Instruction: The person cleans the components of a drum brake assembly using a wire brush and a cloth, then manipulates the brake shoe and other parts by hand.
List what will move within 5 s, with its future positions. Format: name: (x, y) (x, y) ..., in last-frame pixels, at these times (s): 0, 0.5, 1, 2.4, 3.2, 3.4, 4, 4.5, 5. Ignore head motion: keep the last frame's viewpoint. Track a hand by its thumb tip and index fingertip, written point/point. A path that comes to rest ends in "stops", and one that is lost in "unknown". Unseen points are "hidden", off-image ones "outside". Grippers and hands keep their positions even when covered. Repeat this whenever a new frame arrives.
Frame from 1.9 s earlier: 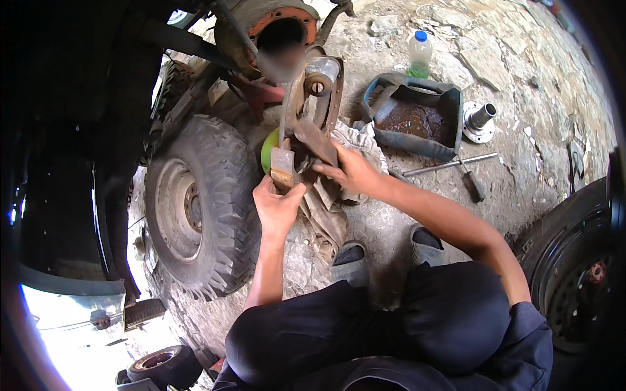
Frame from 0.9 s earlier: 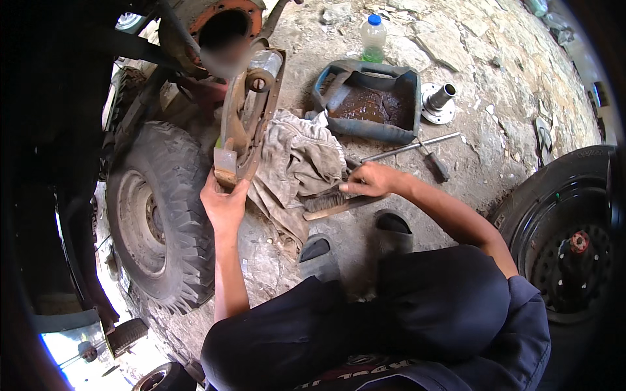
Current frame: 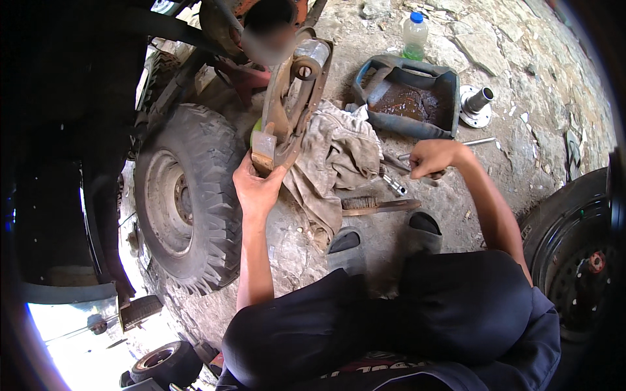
round metal brake backing plate: (291, 100) (300, 107) (297, 102) (297, 102) (291, 104) (296, 106) (308, 108) (301, 107) (230, 11)
thin flat metal scraper: (423, 168) (406, 141) (338, 149) (334, 160) (336, 187) (355, 183) (378, 98) (384, 92) outside
left hand: (282, 164)/(273, 147) (275, 175)/(268, 157) (283, 173)/(276, 158) (288, 171)/(281, 156) (273, 167)/(260, 145) (265, 175)/(257, 146) (268, 184)/(260, 149) (239, 186)/(242, 157) (169, 97)/(176, 78)
right hand: (415, 180)/(425, 174) (375, 135)/(379, 136) (315, 133)/(309, 112) (320, 152)/(309, 126) (341, 175)/(332, 150) (352, 163)/(342, 152) (375, 94)/(371, 94) (379, 86)/(373, 92) outside

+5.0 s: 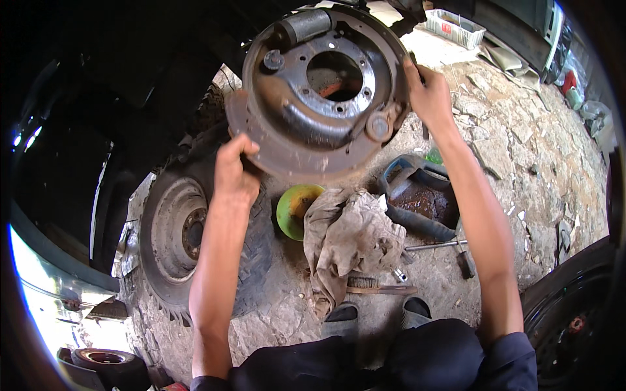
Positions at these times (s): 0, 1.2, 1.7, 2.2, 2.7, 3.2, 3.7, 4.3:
round metal brake backing plate: (323, 90) (320, 70) (324, 71) (327, 71) (329, 71) (337, 108) (327, 161) (344, 189)
thin flat metal scraper: (417, 74) (353, 57) (325, 78) (331, 71) (322, 72) (316, 106) (353, 126) hidden
left hand: (251, 142)/(259, 127) (296, 114)/(299, 110) (297, 111)/(299, 112) (299, 111)/(302, 110) (304, 114)/(308, 114) (294, 149)/(292, 145) (281, 185)/(284, 162) (306, 217)/(304, 195)
right hand: (406, 62)/(408, 77) (378, 61)/(359, 44) (352, 85)/(326, 76) (356, 76)/(334, 70) (341, 75)/(323, 70) (352, 111)/(319, 101) (358, 143)/(355, 107) (379, 184)/(391, 181)

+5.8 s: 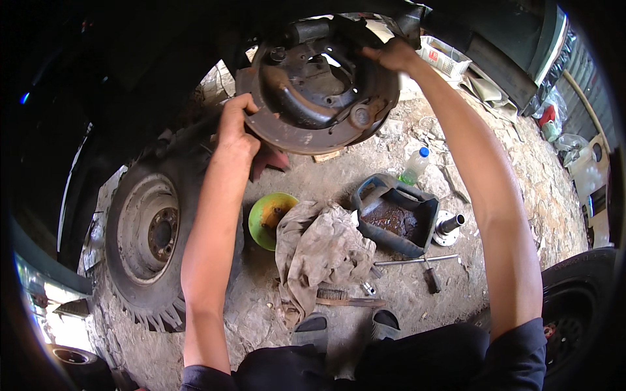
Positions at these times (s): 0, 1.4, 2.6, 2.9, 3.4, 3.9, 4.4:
round metal brake backing plate: (318, 83) (305, 84) (305, 88) (307, 84) (308, 86) (312, 87) (308, 112)
thin flat metal scraper: hidden (391, 78) (352, 259) (352, 259) (352, 259) (352, 259) hidden
left hand: (256, 103)/(258, 96) (239, 96)/(244, 97) (241, 100)/(243, 99) (243, 99)/(246, 97) (243, 104)/(244, 102) (246, 107)/(250, 105) (244, 107)/(247, 107)
right hand: (356, 53)/(385, 53) (378, 70)/(392, 83) (301, 177)/(299, 152) (276, 106)/(292, 85) (274, 107)/(294, 92) (276, 107)/(293, 92) (349, 259)/(362, 254)

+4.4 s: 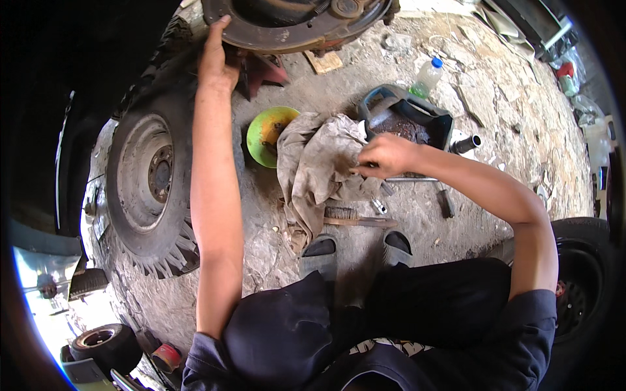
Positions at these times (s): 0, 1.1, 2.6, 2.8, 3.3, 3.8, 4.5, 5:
round metal brake backing plate: (298, 15) outside outside outside outside stops
wooden-handled wire brush: (358, 219) (309, 14) outside outside outside outside outside outside
left hand: (224, 18)/(229, 19) (234, 18)/(241, 22) (239, 29)/(245, 27) (237, 26)/(242, 27) (230, 20)/(232, 27) stops
right hand: (355, 173)/(369, 167) (410, 56)/(371, 0) (291, 6)/outside (335, 25)/outside (329, 25)/outside (327, 31)/outside (325, 19)/outside (315, 29)/outside

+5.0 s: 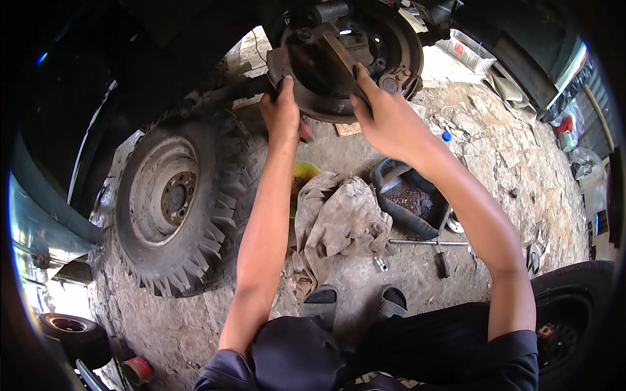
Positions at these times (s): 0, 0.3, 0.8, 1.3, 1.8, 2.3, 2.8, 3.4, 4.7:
round metal brake backing plate: (347, 59) (349, 57) (353, 57) (359, 53) (363, 53) (355, 56) (355, 57) (346, 58) (339, 60)
wooden-handled wire brush: (342, 61) (337, 61) (324, 57) (296, 49) (297, 42) (328, 51) (338, 52) (339, 60) (356, 237)
left hand: (284, 76)/(284, 82) (285, 75)/(286, 81) (292, 75)/(295, 80) (293, 78)/(298, 78) (297, 77)/(298, 78) (291, 75)/(293, 82) (292, 74)/(292, 81) (285, 78)/(286, 84) (303, 101)/(267, 73)
right hand: (362, 106)/(364, 72) (358, 107)/(360, 71) (355, 101)/(345, 61) (321, 92)/(313, 48) (323, 68)/(311, 33) (359, 87)/(346, 51) (357, 95)/(356, 56) (357, 106)/(360, 67) (378, 249)/(370, 232)

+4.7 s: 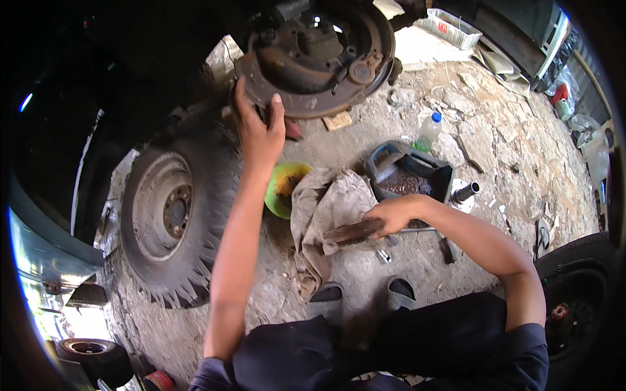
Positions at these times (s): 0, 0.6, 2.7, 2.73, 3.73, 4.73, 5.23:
round metal brake backing plate: (317, 54) (317, 68) (336, 43) (338, 44) (314, 60) (334, 52) (323, 57)
wooden-handled wire brush: (356, 231) (384, 262) (384, 270) stops
dirty beige cloth: (329, 213) (337, 217) (292, 119) (295, 118) (302, 101) (314, 160) (343, 118)
left hand: (278, 101)/(239, 80) (324, 225)/(321, 214) (276, 82)/(277, 61) (265, 81)/(272, 64) (248, 80)/(268, 64) (248, 76)/(269, 66) (245, 83)/(266, 68)
right hand: (377, 240)/(369, 224) (405, 252)/(390, 249) (270, 56)/(271, 41) (265, 64)/(266, 47) (327, 25)/(330, 22) (371, 135)/(351, 129) (345, 38)/(347, 25)

